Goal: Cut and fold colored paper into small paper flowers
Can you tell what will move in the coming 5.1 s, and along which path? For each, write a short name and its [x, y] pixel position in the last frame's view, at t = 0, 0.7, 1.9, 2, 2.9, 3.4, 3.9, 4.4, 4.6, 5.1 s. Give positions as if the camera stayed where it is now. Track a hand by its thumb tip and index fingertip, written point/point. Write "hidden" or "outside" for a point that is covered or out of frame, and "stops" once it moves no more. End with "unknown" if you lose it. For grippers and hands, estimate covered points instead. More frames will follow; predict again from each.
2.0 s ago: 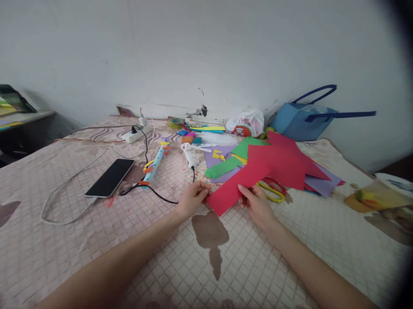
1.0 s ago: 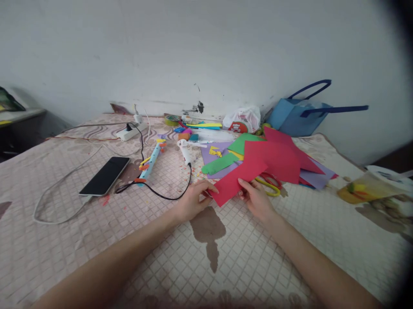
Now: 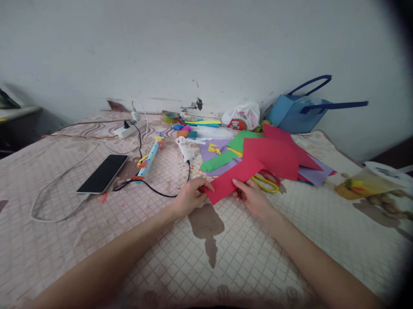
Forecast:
left hand: [203, 195]/[214, 192] [210, 201]/[218, 192] [204, 193]/[203, 196] [205, 192]/[203, 196] [214, 216]/[217, 204] [213, 214]/[216, 204] [214, 216]/[217, 204] [214, 219]/[218, 205] [214, 216]/[218, 203] [207, 198]/[210, 194]
right hand: [233, 180]/[235, 184] [230, 182]/[231, 185] [214, 192]/[217, 196] [215, 192]/[217, 196] [215, 191]/[219, 195] [213, 190]/[218, 194] [214, 190]/[219, 194] [214, 190]/[219, 195] [215, 190]/[218, 195] [214, 190]/[216, 189]

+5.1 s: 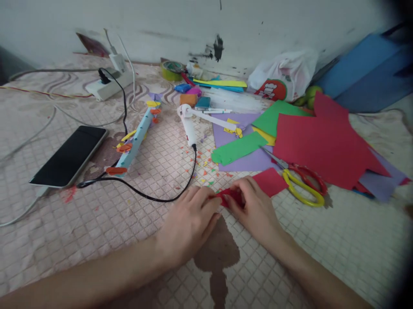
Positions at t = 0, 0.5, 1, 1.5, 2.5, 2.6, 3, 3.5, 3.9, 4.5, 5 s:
red paper strip: [263, 183] [270, 187] [246, 215] [245, 230] [243, 234] [243, 232] [248, 236] [247, 239] [248, 241] [249, 239] [249, 243]
left hand: [219, 213]/[223, 205] [220, 222]/[224, 215] [222, 213]/[219, 189] [227, 213]/[220, 213] [227, 214]/[222, 214] [226, 212]/[222, 212] [219, 206]/[222, 212] [226, 215]/[219, 217] [227, 215]/[220, 218] [229, 221]/[223, 221] [230, 223]/[225, 222]
right hand: [228, 195]/[231, 193] [229, 193]/[230, 191] [234, 201]/[237, 205] [235, 220]/[238, 221] [234, 213]/[234, 221] [236, 213]/[236, 220] [240, 214]/[242, 223] [239, 216]/[239, 226] [238, 217]/[237, 226] [241, 212]/[236, 222] [235, 218]/[232, 223]

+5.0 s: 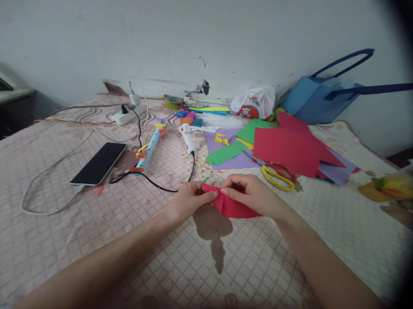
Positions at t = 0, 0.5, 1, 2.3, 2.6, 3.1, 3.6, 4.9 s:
left hand: [220, 193]/[218, 197] [220, 194]/[217, 199] [220, 195]/[218, 199] [217, 187]/[212, 197] [220, 191]/[215, 202] [223, 195]/[217, 206] [227, 203]/[222, 211] [214, 188]/[211, 193]

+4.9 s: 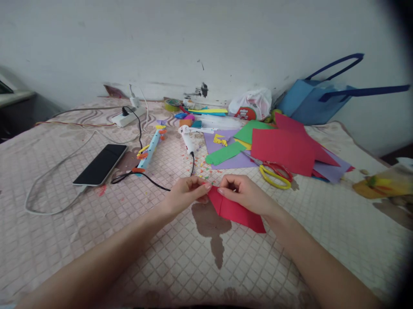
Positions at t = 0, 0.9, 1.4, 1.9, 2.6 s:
red paper strip: [235, 210] [223, 157] [214, 176] stops
left hand: [213, 187]/[210, 192] [201, 174]/[199, 180] [206, 179]/[203, 185] [206, 176]/[203, 184] [211, 185]/[206, 188]
right hand: [218, 191]/[224, 197] [243, 169]/[241, 169] [209, 186]/[212, 192] [213, 187]/[215, 191] [266, 173]/[274, 169]

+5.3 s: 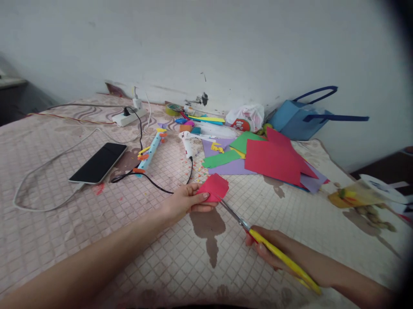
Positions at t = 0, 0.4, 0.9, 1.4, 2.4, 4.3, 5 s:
left hand: [212, 196]/[213, 193] [213, 198]/[216, 195] [215, 200]/[217, 198] [214, 200]/[217, 198] [213, 200]/[217, 199] [216, 209]/[220, 207] [216, 210]/[221, 207]
right hand: [252, 252]/[253, 253] [246, 243]/[247, 250] [248, 238]/[245, 249] [248, 236]/[249, 250] [247, 244]/[265, 253] [242, 238]/[249, 252] [242, 242]/[253, 254]

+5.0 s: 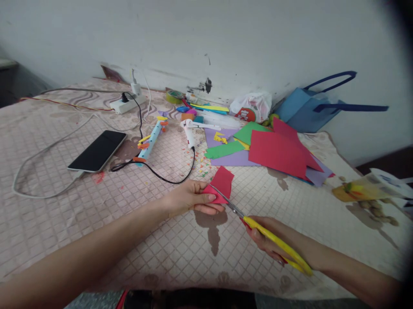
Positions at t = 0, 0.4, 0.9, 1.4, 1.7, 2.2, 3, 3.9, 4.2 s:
red paper strip: [221, 184] [221, 184] [221, 185] [221, 185] [221, 188] [219, 189] [227, 175] hidden hidden
yellow and red scissors: [255, 227] [255, 227] [253, 225] [253, 225] [255, 195] [228, 166] [246, 158] [255, 168] [259, 170]
small folded red paper triangle: hidden hidden hidden hidden [207, 201] [207, 202] [208, 199] [213, 179] [216, 178]
left hand: [220, 201]/[224, 198] [221, 203]/[225, 199] [220, 204]/[225, 201] [220, 204]/[225, 202] [217, 208]/[220, 206] [217, 210]/[218, 208] [216, 205]/[216, 203] [220, 183]/[218, 183] [222, 182]/[216, 179]
right hand: [244, 233]/[254, 244] [243, 236]/[251, 242] [242, 237]/[254, 242] [245, 232]/[254, 239] [244, 201]/[253, 200] [229, 172]/[229, 164] [245, 162]/[246, 153] [255, 171]/[260, 166] [259, 164]/[260, 163]

